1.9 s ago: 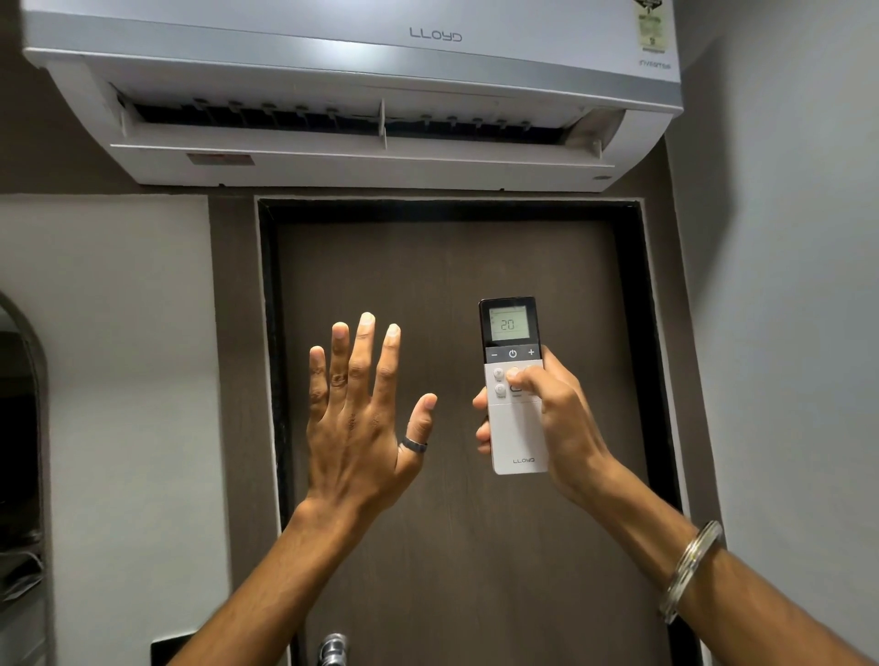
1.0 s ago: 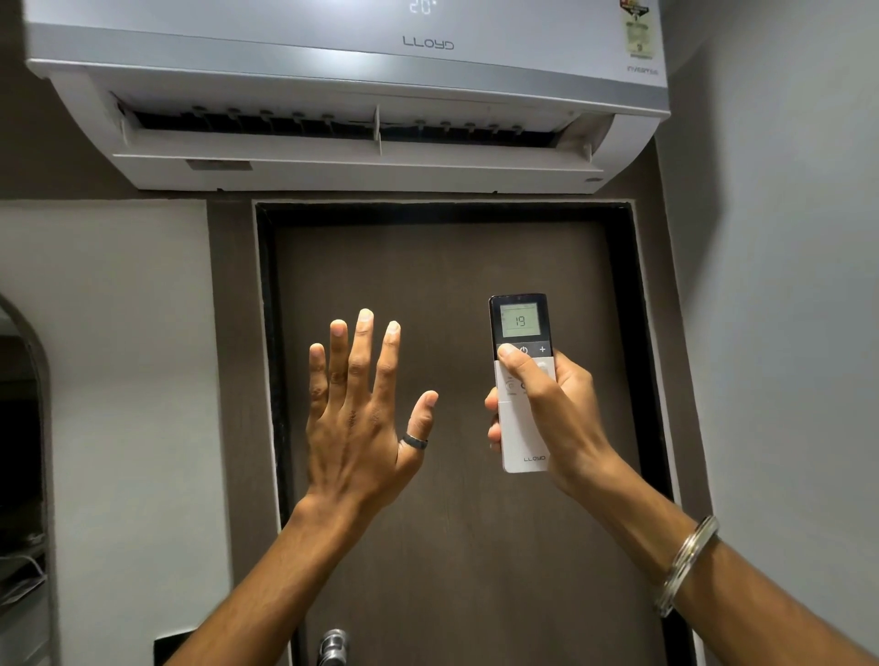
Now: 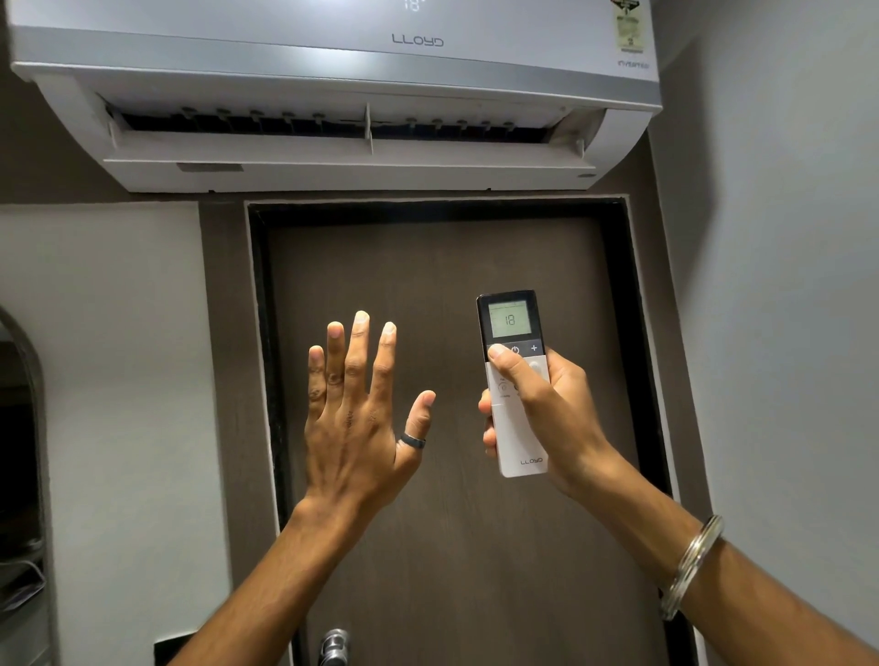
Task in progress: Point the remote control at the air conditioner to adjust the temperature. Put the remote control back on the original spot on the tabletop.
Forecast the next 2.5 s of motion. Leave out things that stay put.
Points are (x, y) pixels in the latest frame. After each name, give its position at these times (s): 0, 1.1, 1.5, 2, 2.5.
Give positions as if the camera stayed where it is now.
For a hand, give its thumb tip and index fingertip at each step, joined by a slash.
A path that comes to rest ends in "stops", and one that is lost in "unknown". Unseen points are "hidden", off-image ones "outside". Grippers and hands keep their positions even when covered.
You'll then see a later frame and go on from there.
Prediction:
white and black AC remote control: (518, 383) (524, 377) (537, 388) outside outside
left hand: (424, 388)/(380, 322) (420, 386)/(375, 324) (442, 392)/(395, 327) outside outside
right hand: (493, 347)/(496, 365) (503, 337)/(503, 356) (501, 361)/(514, 372) outside outside

